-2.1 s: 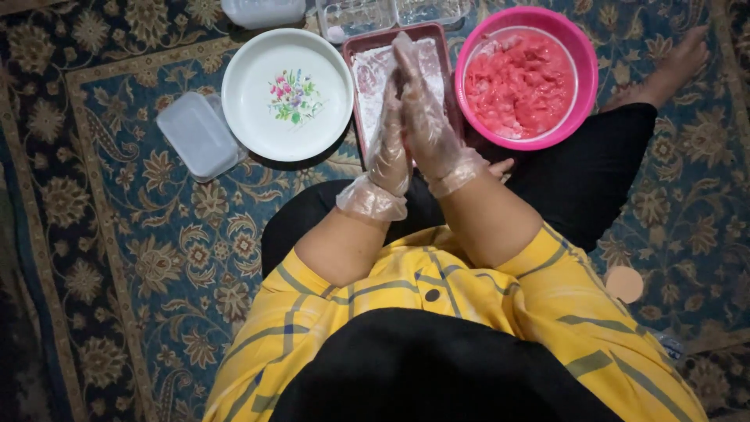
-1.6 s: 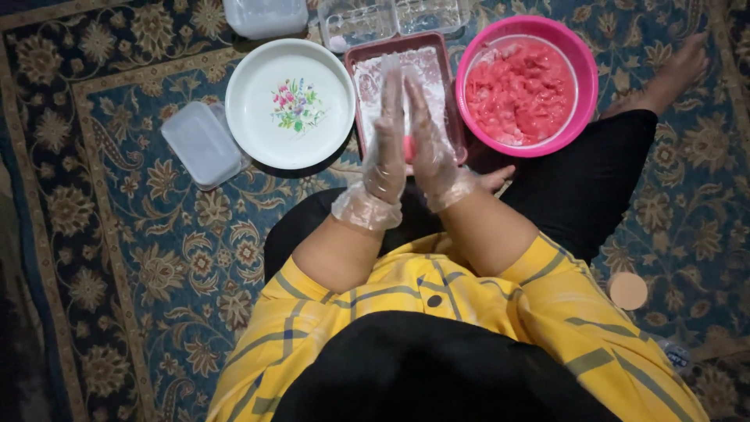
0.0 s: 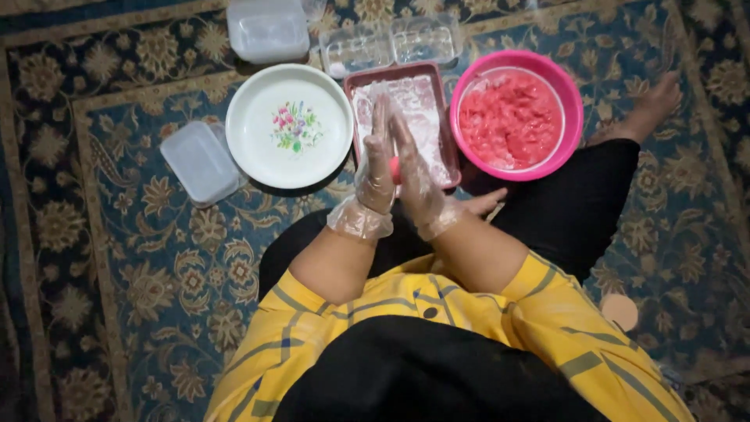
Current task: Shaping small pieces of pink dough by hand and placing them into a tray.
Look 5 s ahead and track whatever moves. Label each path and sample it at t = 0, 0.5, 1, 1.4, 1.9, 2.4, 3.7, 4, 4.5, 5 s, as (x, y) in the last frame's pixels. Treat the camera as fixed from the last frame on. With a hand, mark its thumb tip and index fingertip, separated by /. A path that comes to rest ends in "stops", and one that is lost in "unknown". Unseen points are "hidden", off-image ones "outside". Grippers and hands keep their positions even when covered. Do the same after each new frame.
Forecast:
small pink dough ball: (395, 170) (403, 170) (403, 168) (397, 172) (415, 150) hidden hidden (394, 152) (390, 155) (385, 159)
left hand: (375, 135)/(379, 98) (383, 149)/(394, 114) (380, 155)/(389, 111) (391, 130)/(376, 101) (343, 118)/(357, 106) (356, 127)/(367, 126) (367, 137)/(367, 122) (356, 125)/(366, 120) (359, 127)/(366, 121) (354, 119)/(365, 117)
right hand: (467, 173)/(407, 121) (399, 147)/(402, 106) (394, 139)/(408, 109) (404, 168)/(394, 155) (408, 155)/(404, 140) (379, 158)/(380, 132) (385, 195)/(374, 180) (396, 159)/(395, 145) (379, 164)/(376, 151) (392, 166)/(385, 153)

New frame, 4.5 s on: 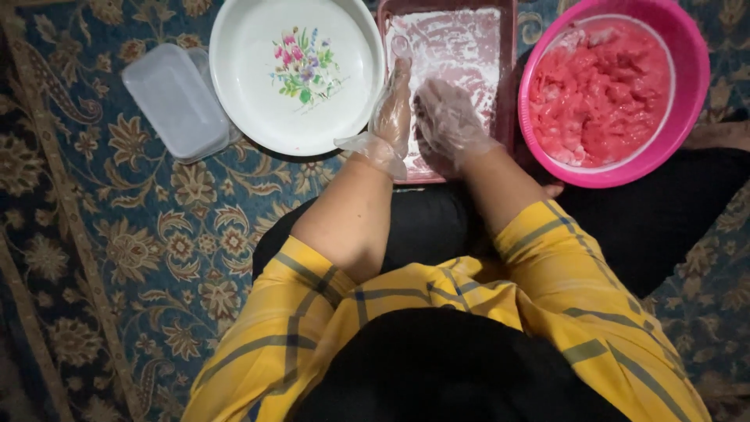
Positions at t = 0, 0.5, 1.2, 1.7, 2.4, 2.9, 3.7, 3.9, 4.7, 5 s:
small pink dough ball: (432, 114) (427, 119) (432, 100) hidden hidden (420, 133) (460, 98) (450, 86) (404, 28) (382, 1)
left hand: (400, 72)/(408, 61) (398, 64)/(409, 58) (399, 65)/(410, 60) (397, 67)/(408, 62) (396, 68)/(407, 61) (398, 63)/(408, 56) (399, 66)/(407, 56) (401, 67)/(408, 58) (400, 44)/(403, 36) (345, 28)/(341, 3)
right hand: (418, 126)/(417, 109) (433, 128)/(427, 111) (430, 128)/(440, 88) (421, 152)/(416, 141) (418, 154)/(412, 129) (430, 151)/(437, 143) (475, 101)/(480, 87) (455, 103)/(458, 90) (434, 73)/(438, 59) (382, 11)/outside

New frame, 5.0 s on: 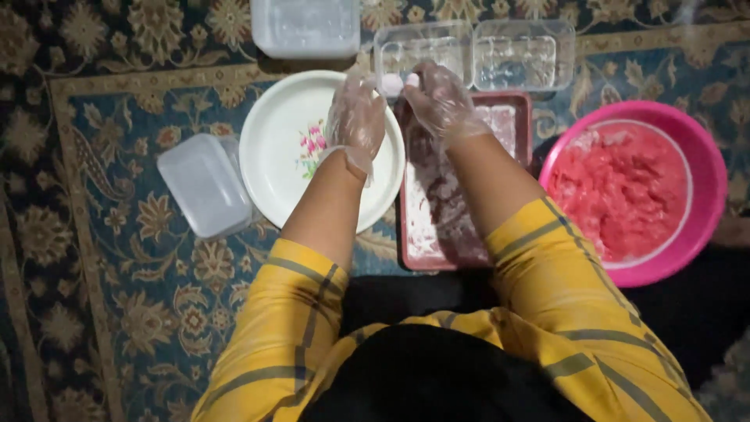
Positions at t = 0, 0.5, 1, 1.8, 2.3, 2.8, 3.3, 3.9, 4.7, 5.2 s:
small pink dough ball: (412, 81) (389, 53) (389, 52) (406, 83) stops
piece of pink dough: hidden hidden hidden hidden hidden hidden hidden hidden (663, 230) (624, 241)
left hand: (379, 100)/(377, 79) (381, 87)/(364, 49) (383, 88)/(366, 55) (410, 121)/(402, 95) (467, 194)/(472, 171) (578, 244)/(575, 219) (573, 243)/(573, 225) (572, 249)/(583, 225) (562, 246)/(581, 214) (631, 270)/(648, 217)
right hand: (412, 88)/(414, 75) (399, 57)/(392, 45) (396, 60)/(393, 47) (446, 189)/(442, 179) (538, 222)/(541, 205) (633, 223)/(644, 219) (627, 145)/(627, 156) (622, 170)/(615, 171) (682, 242)/(703, 211) (632, 240)/(643, 222)

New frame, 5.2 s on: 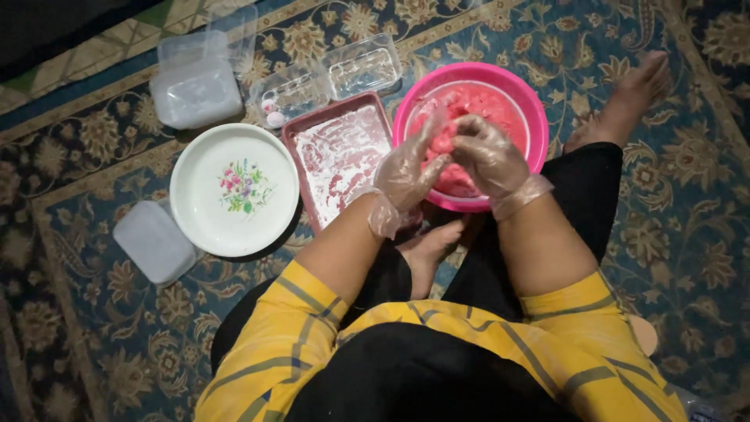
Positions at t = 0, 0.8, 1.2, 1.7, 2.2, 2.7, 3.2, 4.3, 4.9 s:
piece of pink dough: (444, 138) (397, 196) (364, 176) (373, 181) (378, 189) (364, 179) (373, 171) (373, 182) (362, 191)
left hand: (453, 154)/(439, 110) (393, 201)/(396, 200) (363, 182)/(358, 178) (371, 182)/(373, 184) (377, 194)/(379, 196) (372, 182)/(381, 176) (373, 176)/(381, 170) (366, 179)/(375, 189) (356, 193)/(363, 191)
right hand: (455, 138)/(456, 122) (406, 195)/(399, 179) (453, 136)/(459, 125) (448, 144)/(449, 142) (417, 153)/(420, 165) (365, 183)/(359, 172) (376, 178)/(374, 154) (372, 199)/(363, 180) (364, 202)/(357, 190)

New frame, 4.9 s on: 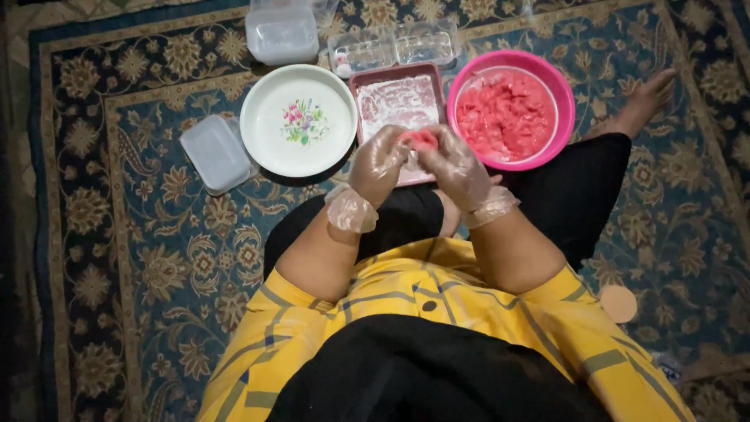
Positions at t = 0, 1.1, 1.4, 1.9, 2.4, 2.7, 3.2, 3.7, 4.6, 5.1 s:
left hand: (412, 141)/(418, 141) (413, 150)/(420, 146) (410, 147)/(413, 146) (404, 149)/(407, 144) (397, 145)/(399, 143) (400, 146)/(401, 142) (403, 141)/(414, 145) (410, 149)/(414, 150) (412, 160)/(413, 159) (413, 144)/(413, 139)
right hand: (419, 149)/(412, 139) (433, 142)/(427, 137) (440, 142)/(434, 142) (444, 144)/(441, 137) (458, 136)/(459, 122) (462, 134)/(462, 130) (411, 162)/(405, 142) (417, 153)/(421, 130) (417, 151)/(415, 151) (415, 134)/(416, 131)

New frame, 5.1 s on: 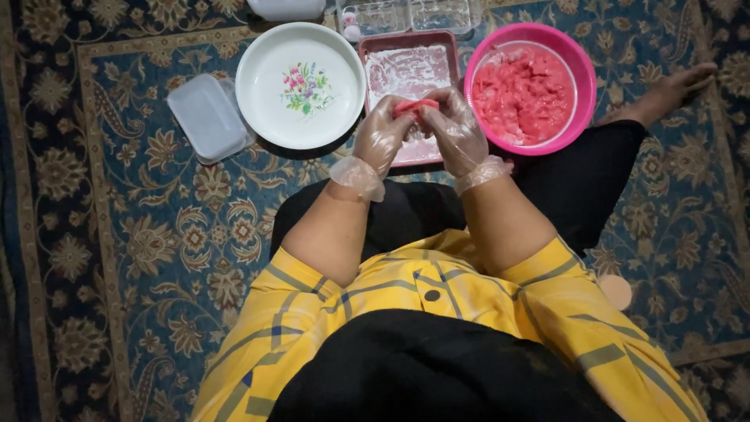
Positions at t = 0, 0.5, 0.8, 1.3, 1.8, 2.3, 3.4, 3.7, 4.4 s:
piece of pink dough: (416, 105) (417, 117) (421, 118) (423, 118) (407, 112) (413, 129) stops
left hand: (416, 117)/(416, 111) (399, 122)/(399, 122) (391, 117)/(395, 118) (390, 116)/(391, 119) (410, 125)/(410, 123) (414, 140)/(417, 134) (401, 126)/(402, 119) (408, 134)/(405, 130) (393, 134)/(390, 137)
right hand: (421, 107)/(422, 103) (437, 113)/(439, 108) (442, 121)/(442, 108) (449, 116)/(453, 107) (402, 140)/(401, 117) (408, 126)/(410, 128) (422, 127)/(418, 122) (421, 132)/(421, 125) (437, 126)/(442, 117)

